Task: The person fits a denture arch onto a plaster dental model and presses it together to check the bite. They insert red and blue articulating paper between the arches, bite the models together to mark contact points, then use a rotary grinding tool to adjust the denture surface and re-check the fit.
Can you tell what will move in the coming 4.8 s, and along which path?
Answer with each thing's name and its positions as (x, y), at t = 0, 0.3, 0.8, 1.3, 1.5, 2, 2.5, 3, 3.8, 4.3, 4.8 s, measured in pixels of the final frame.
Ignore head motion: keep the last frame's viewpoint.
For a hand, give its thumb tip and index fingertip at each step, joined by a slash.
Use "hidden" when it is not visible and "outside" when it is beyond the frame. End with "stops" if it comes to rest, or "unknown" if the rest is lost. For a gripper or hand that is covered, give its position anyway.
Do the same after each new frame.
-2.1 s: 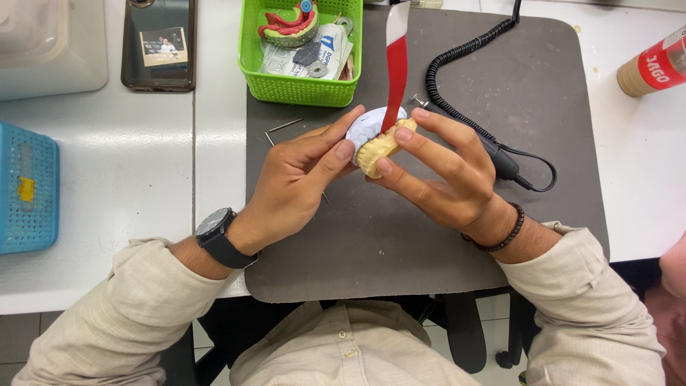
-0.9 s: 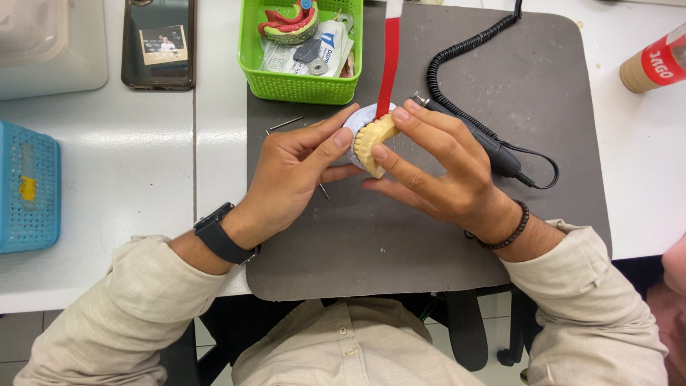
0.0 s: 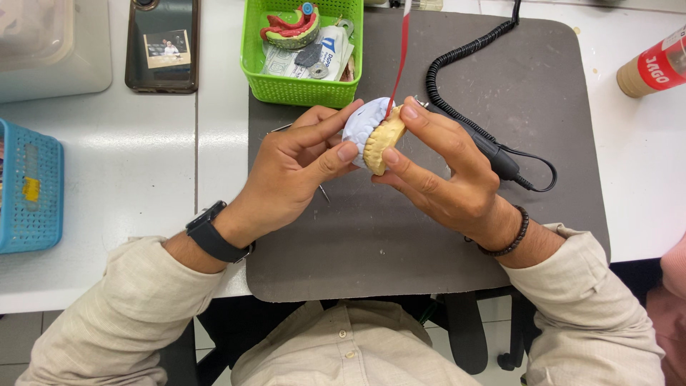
pale blue plaster dental model: (362, 124) (362, 126) (362, 127) (362, 129) (361, 130) (359, 130) (358, 127) (360, 130) (369, 142) (359, 139) (310, 106)
yellow dental arch: (382, 140) (382, 142) (383, 142) (384, 146) (381, 145) (380, 144) (377, 142) (380, 147) (381, 170) (371, 160) (327, 119)
red and blue articulating paper strip: (404, 54) (404, 55) (395, 56) (406, 51) (399, 50) (398, 57) (394, 57) (404, 60) (422, 124) (391, 105) (325, 60)
left hand: (349, 151)/(364, 106) (350, 156)/(363, 111) (354, 164)/(364, 111) (354, 165)/(361, 113) (352, 163)/(361, 114) (351, 162)/(360, 112) (346, 153)/(360, 109) (352, 165)/(359, 115) (343, 183)/(363, 122) (360, 186)/(360, 118) (330, 146)/(321, 89)
right hand: (374, 181)/(381, 154) (379, 184)/(381, 156) (375, 181)/(382, 160) (376, 186)/(385, 157) (376, 184)/(383, 155) (375, 185)/(384, 151) (374, 179)/(381, 148) (376, 185)/(384, 157) (380, 183)/(367, 186) (369, 183)/(359, 181) (223, 371)/outside

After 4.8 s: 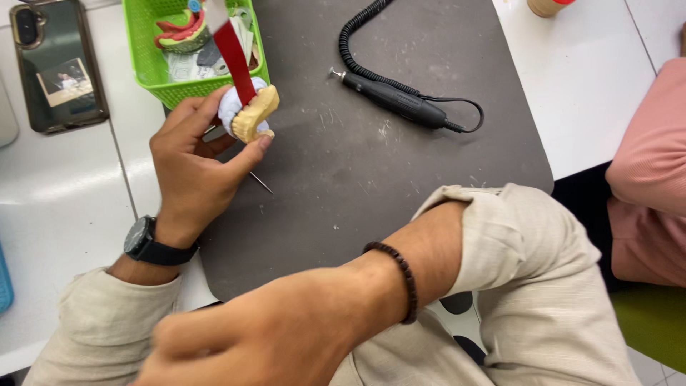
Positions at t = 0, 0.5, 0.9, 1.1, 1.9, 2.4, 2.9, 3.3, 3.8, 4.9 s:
pale blue plaster dental model: (233, 104) (227, 100) (237, 103) (256, 110) (284, 114) (286, 118) (285, 120) (287, 118) (268, 120) (247, 118)
yellow dental arch: (254, 113) (250, 104) (261, 108) (280, 118) (305, 131) (307, 134) (307, 136) (309, 134) (302, 110) (317, 108)
red and blue articulating paper strip: (233, 54) (227, 50) (239, 51) (263, 53) (305, 41) (305, 45) (308, 46) (301, 47) (292, 66) (311, 105)
left hand: (266, 138)/(238, 84) (264, 128)/(231, 74) (274, 134)/(242, 79) (288, 146)/(259, 86) (274, 137)/(285, 97) (278, 143)/(282, 103) (280, 144)/(283, 106) (283, 147)/(282, 105) (243, 110)/(266, 93) (309, 179)/(270, 102)
right hand: (202, 377)/outside outside (262, 276)/(250, 313) (304, 176)/(287, 158) (314, 162)/(301, 142) (313, 165)/(306, 144) (313, 168)/(306, 148) (317, 165)/(310, 147) (317, 145)/(306, 84) (351, 91)/(300, 97)

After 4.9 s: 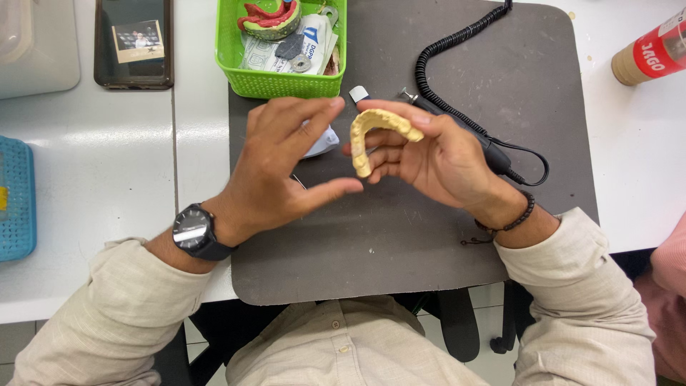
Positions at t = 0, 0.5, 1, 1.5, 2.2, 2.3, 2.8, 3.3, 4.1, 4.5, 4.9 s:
yellow dental arch: (375, 123) (344, 137) (337, 129) (341, 150) (345, 154) (349, 162) (360, 186) (359, 182) (357, 174) stops
small ivory tooth crown: hidden hidden (385, 139) (404, 123) (407, 127) (406, 127) (390, 160) (366, 196) (342, 172) (332, 156) (339, 164)
black corded rotary grinding tool: (467, 136) (467, 136) (467, 136) (467, 136) (467, 136) (467, 136) (467, 136) (467, 136) (454, 124) (443, 123) (491, 138)
left hand: (351, 192)/(336, 109) (346, 172)/(318, 85) (342, 159)/(317, 81) (330, 146)/(332, 124) (328, 152)/(333, 129) (333, 160)/(339, 141) (346, 191)/(363, 152) (358, 203)/(366, 180) (336, 179)/(339, 159) (329, 161)/(331, 149) (335, 171)/(338, 156)
right hand: (415, 114)/(360, 108) (399, 127)/(381, 107) (386, 145)/(389, 130) (415, 118)/(399, 122) (421, 120)/(404, 130) (420, 119)/(403, 129) (402, 154)/(389, 163) (380, 192)/(361, 195) (426, 144)/(438, 108) (430, 133)/(443, 112) (453, 146)/(454, 151)

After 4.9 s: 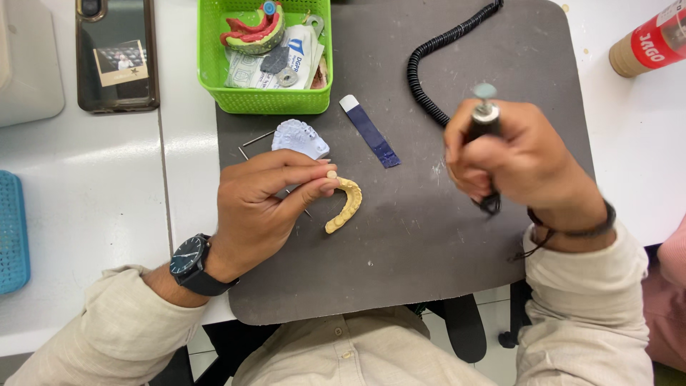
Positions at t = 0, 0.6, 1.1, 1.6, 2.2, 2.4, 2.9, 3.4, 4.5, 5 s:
small ivory tooth crown: (332, 175) (351, 201) (368, 234) (371, 244) stops
black corded rotary grinding tool: (486, 145) (424, 177) (433, 191) stops
left hand: (329, 182)/(331, 167) (346, 207)/(347, 190) (360, 247)/(364, 230) (365, 255)/(367, 239) stops
right hand: (448, 151)/(450, 155) (405, 186)/(401, 170) (350, 263)/(420, 219) (350, 269)/(426, 226) (351, 261)/(419, 229) (350, 261)/(417, 229) (351, 262)/(418, 230) (350, 263)/(419, 228) stops

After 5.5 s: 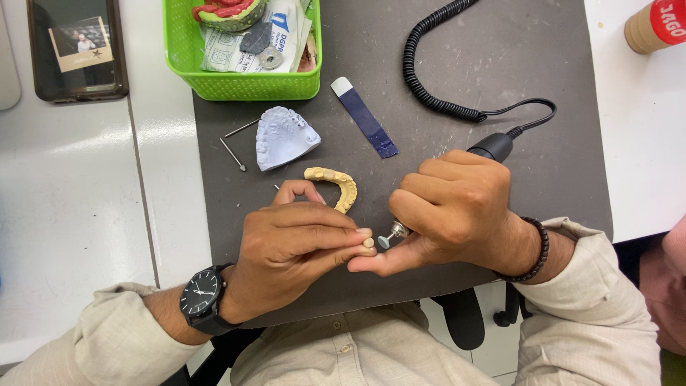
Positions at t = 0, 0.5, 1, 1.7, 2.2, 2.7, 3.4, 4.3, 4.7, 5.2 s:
black corded rotary grinding tool: (448, 186) (441, 188) stops
right hand: (346, 261)/(437, 223) (347, 264)/(430, 225) (346, 264)/(426, 228) (347, 265)/(427, 227) (346, 265)/(426, 226) (344, 268)/(428, 226) (345, 268)/(426, 226) (345, 265)/(424, 230) (345, 271)/(427, 229) (346, 275)/(428, 227)

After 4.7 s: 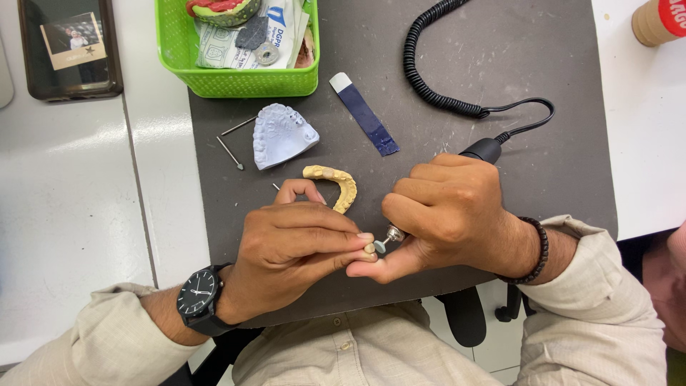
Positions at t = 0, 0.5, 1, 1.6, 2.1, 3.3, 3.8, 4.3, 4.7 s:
yellow dental arch: (341, 178) (341, 178) (341, 178) (341, 178) (341, 178) (341, 178) (341, 178) (343, 187) (347, 195)
small ivory tooth crown: (369, 249) (367, 247) (367, 248) (368, 245) (367, 243) (366, 243) (310, 161) (334, 163) (334, 163)
black corded rotary grinding tool: (441, 191) (442, 192) (438, 193) (438, 193) (441, 190) (440, 190) (445, 164) (431, 172) (424, 179)
left hand: (361, 255)/(363, 245) (360, 254)/(366, 244) (361, 253)/(367, 243) (359, 250)/(366, 243) (358, 248)/(365, 240) (358, 249)/(364, 239) (306, 174)/(303, 165) (327, 187)/(321, 160) (329, 198)/(328, 188)
right hand: (345, 270)/(429, 228) (346, 275)/(429, 226) (345, 272)/(428, 230) (344, 267)/(427, 229) (344, 264)/(427, 227) (343, 262)/(426, 225) (366, 184)/(413, 171) (356, 188)/(375, 170) (358, 195)/(362, 182)

